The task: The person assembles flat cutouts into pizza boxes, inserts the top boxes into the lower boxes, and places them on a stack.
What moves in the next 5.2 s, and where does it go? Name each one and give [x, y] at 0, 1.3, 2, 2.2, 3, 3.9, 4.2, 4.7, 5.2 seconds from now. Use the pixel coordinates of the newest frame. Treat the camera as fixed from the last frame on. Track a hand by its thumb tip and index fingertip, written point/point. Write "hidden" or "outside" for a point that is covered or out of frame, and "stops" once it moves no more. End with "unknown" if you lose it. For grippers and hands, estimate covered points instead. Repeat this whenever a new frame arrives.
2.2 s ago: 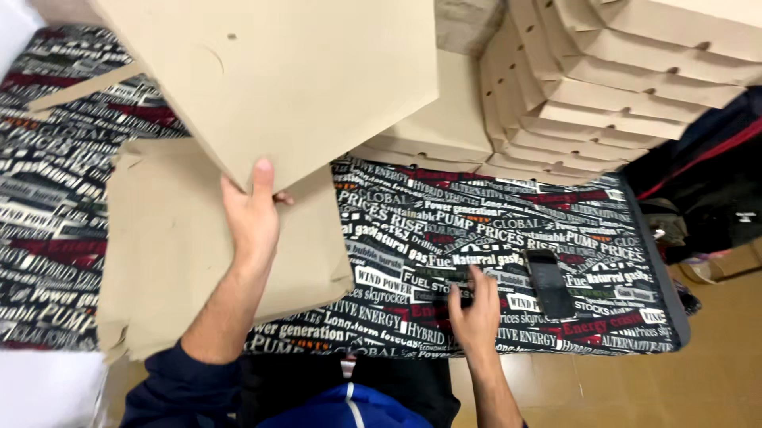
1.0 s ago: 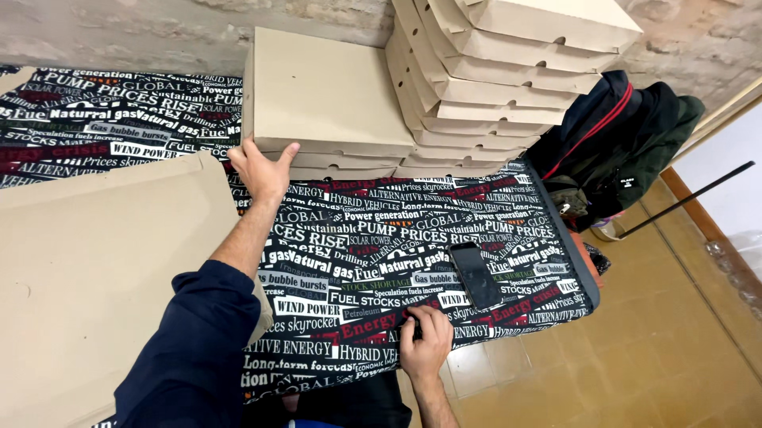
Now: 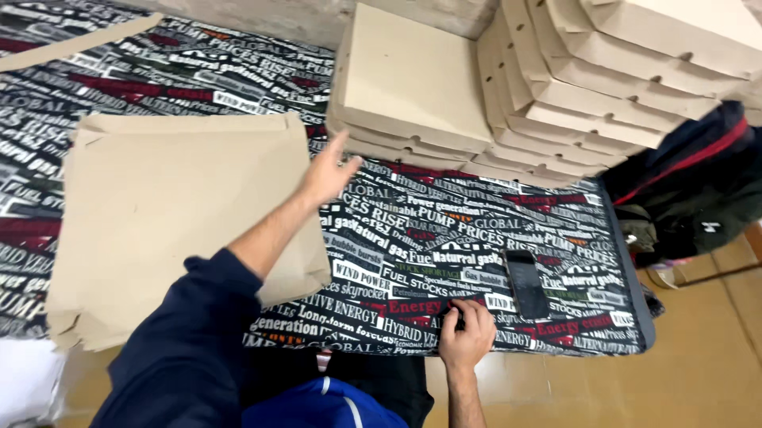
cardboard pizza box base cutout: [179, 214] [170, 216] [153, 231] [157, 226] [253, 102] [374, 104] [383, 95] [342, 80] [203, 252]
cardboard pizza box lid cutout: hidden hidden hidden hidden [175, 219] [177, 205] [170, 192] outside [21, 172]
left hand: [360, 158]/[345, 129] [245, 288]/[237, 288] [203, 311]/[199, 301] [200, 309]/[203, 307] [224, 296]/[210, 294] [202, 282]/[200, 253] [173, 267]/[195, 243] outside [62, 264]/[84, 237]
right hand: [455, 310]/[453, 302] [257, 297]/[250, 274] [245, 281]/[248, 284] [234, 287]/[231, 277] [356, 146]/[347, 136] [425, 135]/[425, 137] [439, 128]/[444, 138] [376, 161]/[371, 151] [232, 287]/[227, 283]

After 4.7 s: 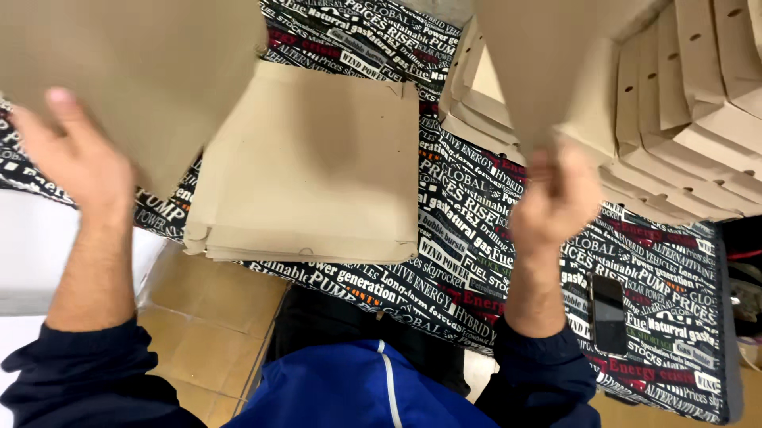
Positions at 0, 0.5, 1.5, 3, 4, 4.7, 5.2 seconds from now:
cardboard pizza box base cutout: [548, 59] [332, 198] hidden hidden hidden [317, 144] [316, 142]
cardboard pizza box lid cutout: [131, 71] [219, 91] [303, 153] [307, 144] [290, 156] [326, 132] [322, 134]
left hand: [50, 94]/[25, 74] [225, 179]/[245, 160] [309, 233]/[309, 217] [208, 234]/[215, 215] [238, 223]/[240, 225] [257, 205]/[259, 186] [280, 240]/[274, 232]
right hand: [544, 149]/[545, 138] [343, 236]/[338, 232] [353, 235]/[354, 224] [371, 211]/[378, 207] [408, 223]/[397, 195] [346, 204]/[348, 193] [318, 225]/[315, 202]

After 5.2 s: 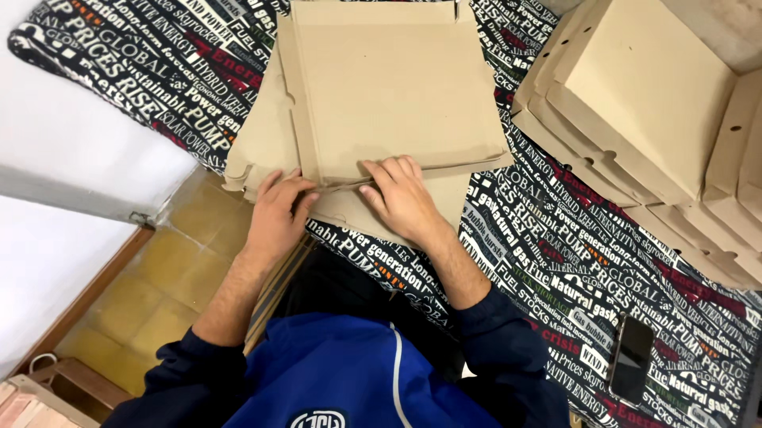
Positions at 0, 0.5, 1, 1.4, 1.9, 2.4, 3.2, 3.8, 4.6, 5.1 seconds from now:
cardboard pizza box base cutout: [381, 101] [384, 97] [392, 98] [394, 99] [393, 100] [395, 97] [398, 97] [397, 100] [398, 97] [404, 108]
cardboard pizza box lid cutout: [393, 93] [394, 93] [402, 93] [400, 94] [401, 96] [403, 95] [404, 95] [404, 95] [401, 94] [406, 105]
left hand: [318, 195]/[314, 186] [307, 197]/[302, 193] [332, 187]/[331, 185] [326, 190]/[328, 192] [319, 189]/[322, 190] [320, 189]/[318, 187] [318, 187]/[316, 186] [319, 187]/[317, 185] [325, 181]/[322, 178] [357, 193]/[349, 172]
right hand: [362, 190]/[363, 165] [361, 192]/[365, 178] [371, 186]/[379, 180] [371, 188]/[377, 183] [364, 192]/[372, 179] [364, 193]/[373, 184] [364, 188]/[372, 189] [367, 190]/[370, 180] [366, 187]/[367, 177] [370, 193]/[383, 190]

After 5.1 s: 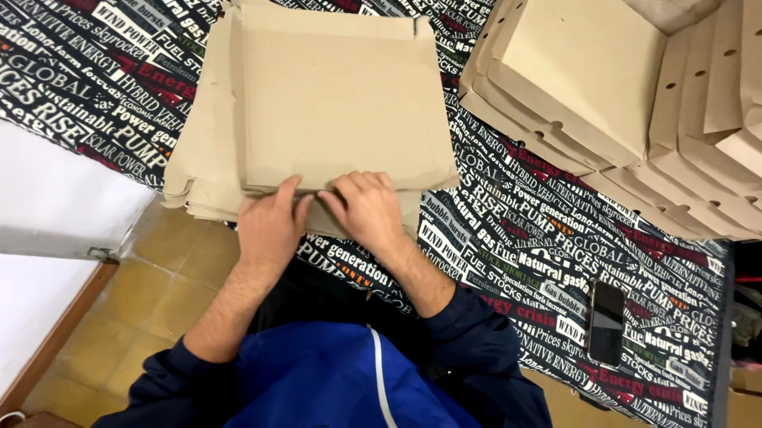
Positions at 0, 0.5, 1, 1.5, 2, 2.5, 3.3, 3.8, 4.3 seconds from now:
cardboard pizza box base cutout: [342, 105] [309, 83] [304, 108] [308, 102] [307, 102] [307, 104] [312, 101] [307, 100] [310, 83]
cardboard pizza box lid cutout: [343, 101] [309, 81] [304, 104] [310, 98] [308, 97] [310, 94] [314, 91] [308, 94] [310, 78]
left hand: [309, 197]/[297, 177] [313, 192]/[321, 162] [302, 216]/[289, 200] [252, 199]/[241, 192] [256, 209]/[241, 191] [230, 198]/[224, 196] [258, 190]/[257, 190] [284, 209]/[254, 178] [263, 167]/[265, 166]
right hand: [319, 195]/[332, 190] [422, 149]/[419, 127] [369, 182]/[352, 167] [323, 210]/[317, 183] [321, 197]/[321, 182] [336, 175]/[332, 165] [349, 173]/[335, 160] [340, 175]/[337, 158] [379, 155]/[378, 141]

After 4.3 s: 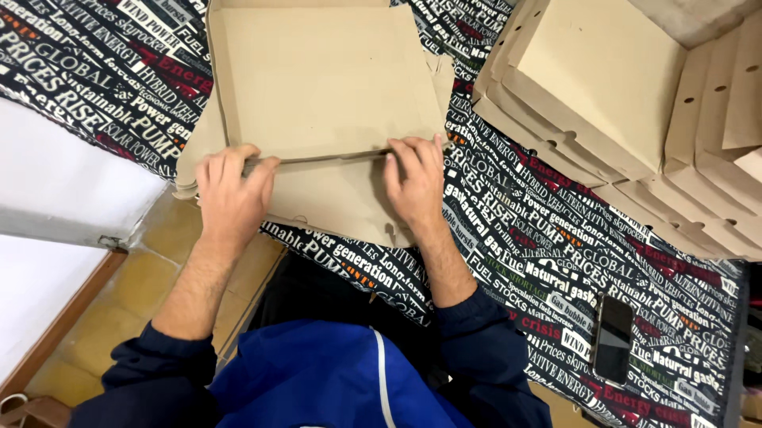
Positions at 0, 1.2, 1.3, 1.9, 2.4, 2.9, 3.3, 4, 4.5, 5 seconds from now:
cardboard pizza box base cutout: [324, 81] [313, 84] [305, 86] [348, 93] [352, 97] [350, 98] [352, 100] [355, 97] stops
cardboard pizza box lid cutout: [324, 76] [310, 81] [302, 83] [351, 90] [355, 93] [352, 94] [355, 96] [357, 92] stops
left hand: [273, 163]/[275, 161] [313, 159]/[315, 161] [303, 163]/[306, 168] [257, 148]/[269, 140] [286, 199]/[281, 196] [284, 206]/[279, 203] [295, 200]/[291, 198] [279, 203]/[284, 195] [280, 206]/[282, 203] [299, 197]/[296, 195]
right hand: [389, 155]/[389, 142] [433, 165]/[405, 142] [419, 175]/[395, 148] [361, 175]/[368, 165] [366, 170]/[369, 166] [333, 190]/[340, 182] [328, 188]/[327, 186] [337, 219]/[343, 202] [339, 195]/[343, 188] [332, 186]/[342, 188]

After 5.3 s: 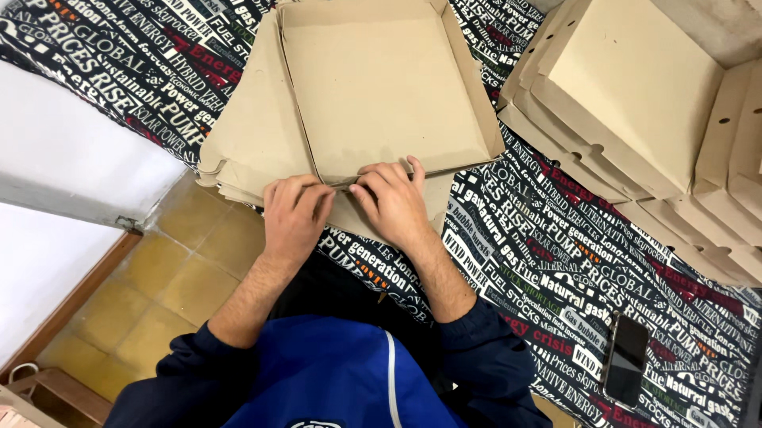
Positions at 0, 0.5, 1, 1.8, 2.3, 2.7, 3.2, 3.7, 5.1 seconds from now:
cardboard pizza box base cutout: [385, 93] [381, 92] [367, 91] [369, 100] [369, 100] [369, 100] [368, 97] [383, 105] [404, 147]
cardboard pizza box lid cutout: [387, 89] [384, 87] [374, 78] [411, 85] [386, 114] [385, 85] [383, 81] [381, 81] [385, 116]
left hand: [332, 191]/[328, 191] [321, 192]/[312, 191] [312, 189]/[307, 181] [339, 200]/[310, 166] [324, 212]/[308, 207] [312, 165]/[309, 161] [313, 156]/[315, 151] [340, 182]/[308, 135] [277, 205]/[223, 167]
right hand: [350, 189]/[359, 188] [352, 187]/[349, 168] [333, 163]/[326, 160] [526, 133]/[516, 120] [510, 166]/[506, 162] [486, 151]/[495, 147] [481, 152]/[495, 134] [472, 177]/[483, 135] [628, 248]/[637, 227]

